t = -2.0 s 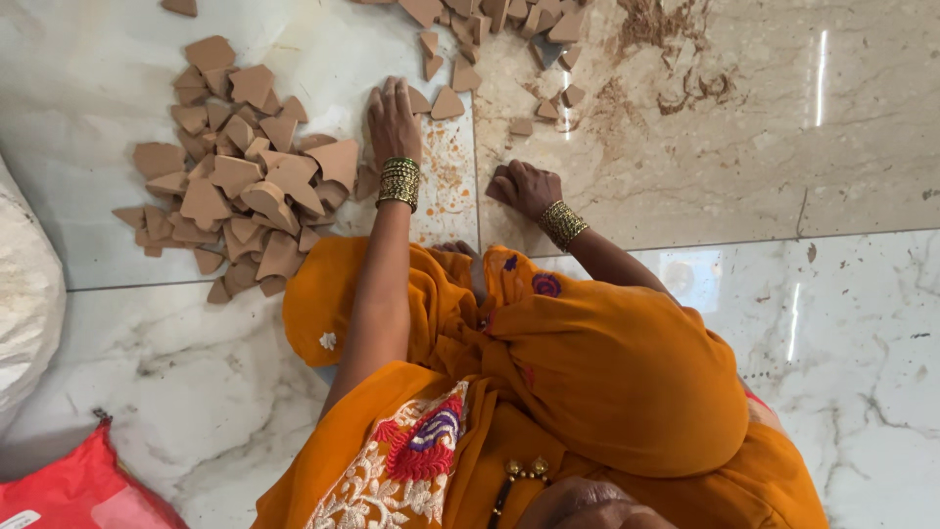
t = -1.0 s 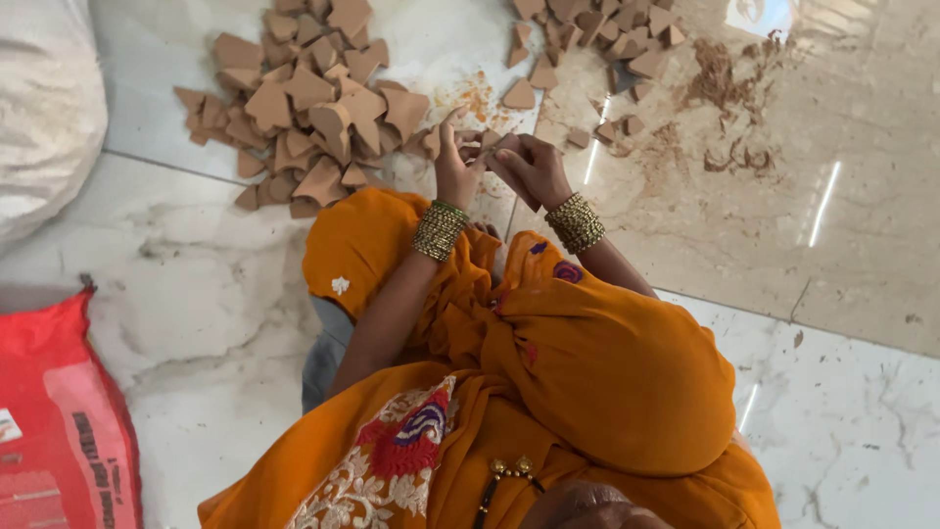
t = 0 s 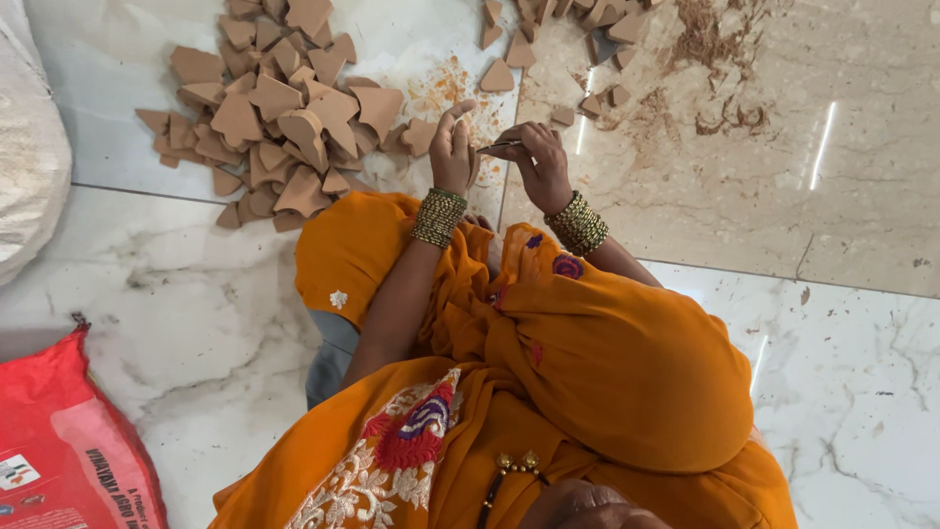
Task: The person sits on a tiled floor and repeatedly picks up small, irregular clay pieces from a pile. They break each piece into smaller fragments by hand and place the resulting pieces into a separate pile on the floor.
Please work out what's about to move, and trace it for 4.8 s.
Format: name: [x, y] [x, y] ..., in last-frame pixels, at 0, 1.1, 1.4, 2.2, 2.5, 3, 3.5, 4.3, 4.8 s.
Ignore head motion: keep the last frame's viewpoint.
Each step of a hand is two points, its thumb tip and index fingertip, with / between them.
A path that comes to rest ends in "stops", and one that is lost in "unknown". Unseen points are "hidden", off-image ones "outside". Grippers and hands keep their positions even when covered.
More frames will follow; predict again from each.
dark brown sandpaper sheet: [499, 148] [509, 143] [509, 144] [483, 172] [498, 131] [508, 154] [534, 118] [487, 164] [538, 167]
flat irregular clay piece: [468, 159] [476, 155] [473, 157] [469, 148] [484, 167] [487, 160] [525, 164] [475, 143] [491, 150]
left hand: [463, 118]/[472, 101] [464, 121]/[468, 93] [459, 112]/[483, 111] [467, 127]/[478, 110] [462, 118]/[491, 128] [481, 123]/[492, 131] [532, 149]/[535, 157] [462, 121]/[483, 143] [519, 144]/[495, 141]
right hand: [509, 148]/[503, 142] [516, 137]/[512, 136] [512, 129]/[524, 127] [483, 157]/[495, 155] [512, 119]/[523, 119] [507, 133]/[516, 141] [542, 98]/[553, 116] [491, 149]/[501, 143] [539, 153]/[559, 146]

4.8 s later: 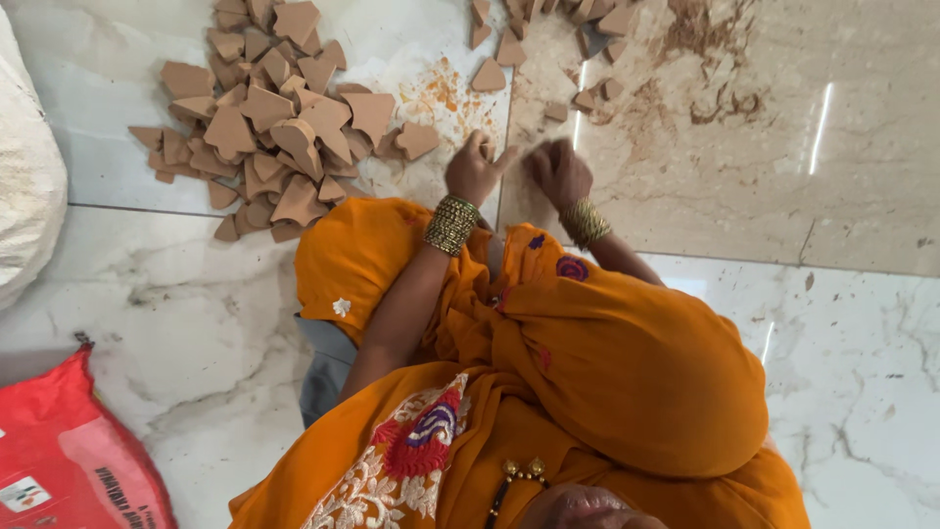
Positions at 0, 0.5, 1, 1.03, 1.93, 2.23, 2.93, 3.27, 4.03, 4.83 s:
dark brown sandpaper sheet: [535, 165] [535, 184] [543, 173] [546, 171] [740, 105] [797, 77] [585, 112] [574, 102] [552, 89] [529, 112]
lobed clay piece: [417, 140] [374, 134] hidden hidden hidden hidden hidden hidden hidden hidden
rounded triangular clay piece: [488, 78] [488, 78] [488, 78] [488, 78] [488, 78] [488, 78] [488, 78] [490, 75] [516, 88] [511, 114]
left hand: [514, 142]/[490, 140] [415, 118]/[411, 113] [375, 125]/[354, 112] [374, 125]/[355, 110] [434, 80]/[417, 53] unknown
right hand: [535, 150]/[554, 142] [531, 177]/[548, 161] [552, 163]/[564, 154] [555, 161]/[565, 153] [746, 87]/[739, 88] [811, 47]/[809, 41] [585, 90]/[600, 97] [575, 78]/[583, 83] [562, 58]/[553, 62] [534, 107]/[532, 102]

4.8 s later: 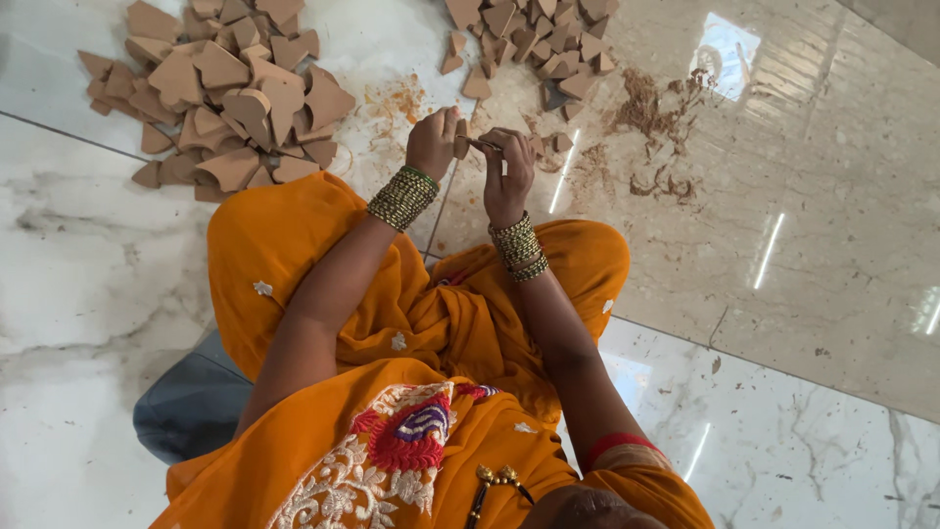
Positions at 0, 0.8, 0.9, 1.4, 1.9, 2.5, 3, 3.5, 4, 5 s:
dark brown sandpaper sheet: [485, 147] [482, 174] [496, 161] [484, 165] [497, 158] [473, 170] [494, 150] [493, 173] [501, 164] [475, 171]
rounded triangular clay piece: [461, 140] [469, 139] [481, 156] [470, 151] [479, 148] [460, 145] [478, 155] [479, 143] [483, 147] [465, 165]
left hand: [459, 107]/[461, 113] [466, 110]/[473, 114] [471, 117]/[478, 114] [465, 119]/[478, 111] [470, 120]/[483, 130] [460, 103]/[467, 95] [486, 142]/[494, 121] [494, 148]/[469, 83] [475, 150]/[474, 89] [463, 130]/[472, 159]
right hand: [490, 144]/[488, 138] [494, 138]/[490, 137] [501, 132]/[496, 131] [495, 139]/[497, 136] [506, 129]/[503, 132] [485, 138]/[483, 138] [508, 126]/[518, 127] [490, 138]/[494, 153] [499, 128]/[498, 144] [492, 132]/[485, 144]

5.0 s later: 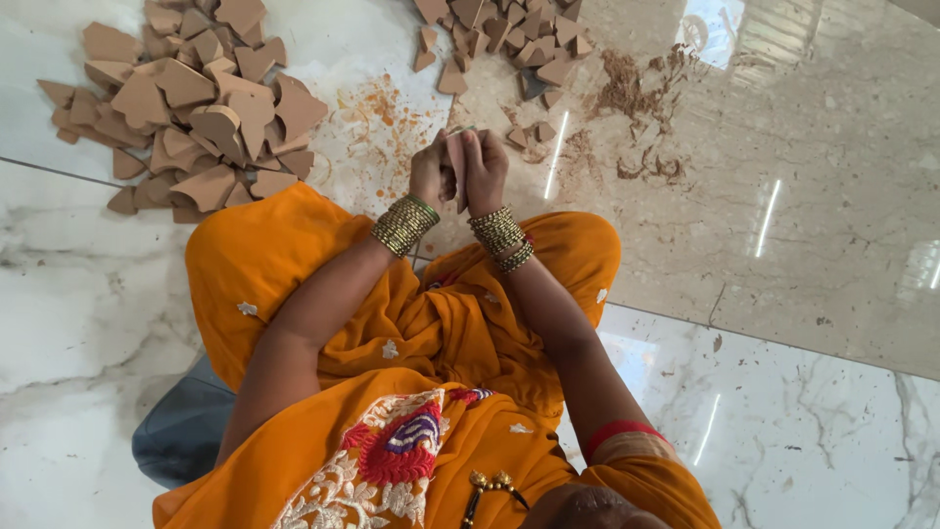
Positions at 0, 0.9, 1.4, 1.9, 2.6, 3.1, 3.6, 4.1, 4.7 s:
dark brown sandpaper sheet: [460, 166] [488, 163] [490, 177] [486, 172] [462, 163] [478, 149] [473, 156] [480, 150] [481, 150]
rounded triangular clay piece: [448, 162] [383, 150] [343, 143] stops
small oblong clay piece: hidden hidden [495, 147] [494, 147] [449, 135] [459, 124] [460, 127] [469, 141] [469, 135]
left hand: [445, 125]/[456, 154] [436, 132]/[421, 145] [419, 136]/[412, 130] [456, 177]/[440, 158] [455, 127]/[451, 127] [451, 117]/[457, 110] [459, 126]/[463, 118] [466, 135]/[470, 128] [466, 131]/[466, 117]
right hand: [474, 125]/[467, 139] [493, 125]/[501, 130] [490, 141]/[498, 120] [490, 128]/[500, 119] [457, 130]/[457, 131] [484, 110]/[471, 116] [482, 112]/[470, 120] [489, 107]/[479, 115] [495, 107]/[487, 119]

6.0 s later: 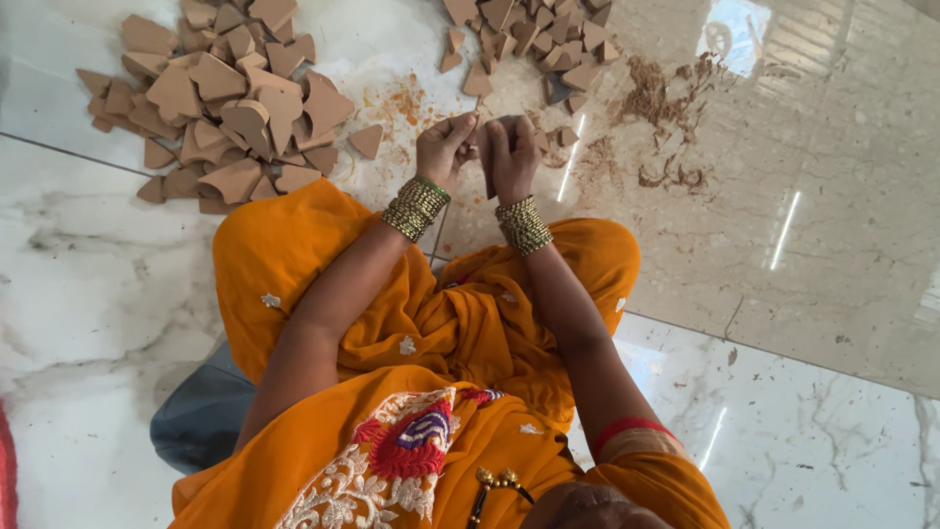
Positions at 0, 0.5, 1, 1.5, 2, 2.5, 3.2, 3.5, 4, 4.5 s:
dark brown sandpaper sheet: [489, 156] [505, 152] [496, 157] [489, 155] [477, 167] [473, 181] [506, 177] [483, 172] [503, 155] [486, 159]
small oblong clay piece: [474, 135] [481, 128] [478, 128] [472, 123] [459, 131] [428, 153] [388, 183] stops
small triangular clay piece: hidden hidden hidden hidden [537, 141] [537, 141] [537, 140] [475, 138] [474, 132] [468, 136]
left hand: [474, 117]/[481, 119] [482, 128]/[480, 111] [476, 123]/[481, 121] [466, 115]/[472, 110] [469, 121]/[469, 114] [418, 135]/[413, 141] [455, 165]/[451, 156] [477, 140]/[475, 134] [472, 120]/[479, 130] [470, 109]/[475, 138]
right hand: [499, 118]/[506, 127] [511, 111]/[511, 128] [502, 116]/[498, 127] [495, 119]/[498, 133] [483, 128]/[476, 132] [476, 145]/[483, 143] [515, 140]/[536, 117] [476, 135]/[496, 131] [505, 113]/[495, 125] [488, 116]/[488, 128]

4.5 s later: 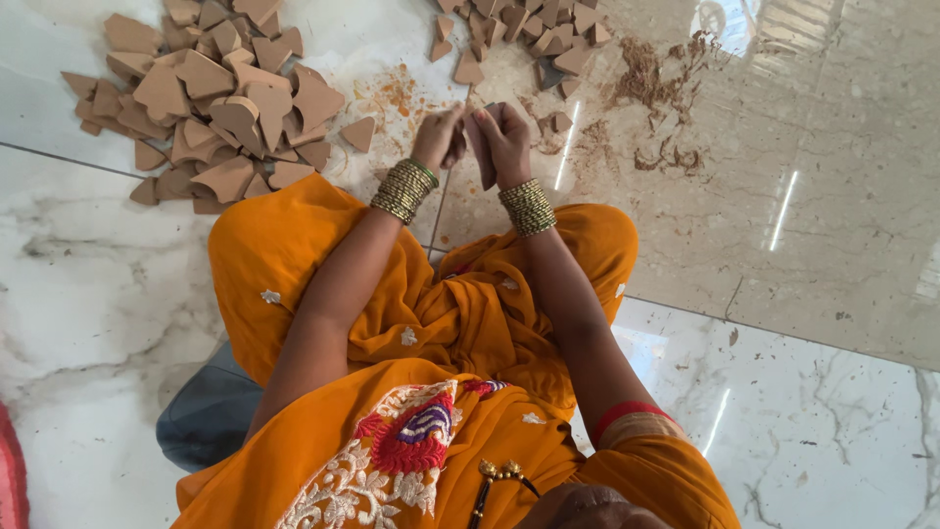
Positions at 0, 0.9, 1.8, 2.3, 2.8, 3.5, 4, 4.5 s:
left hand: [463, 98]/[468, 127] [466, 114]/[460, 150] [463, 109]/[454, 135] [461, 109]/[453, 138] [461, 108]/[449, 138] [456, 99]/[453, 134] [478, 113]/[473, 151] [467, 102]/[463, 143]
right hand: [481, 104]/[482, 117] [488, 113]/[489, 122] [487, 114]/[487, 131] [485, 117]/[487, 133] [484, 117]/[485, 132] [496, 122]/[497, 121] [493, 123]/[495, 128] [501, 110]/[503, 129]

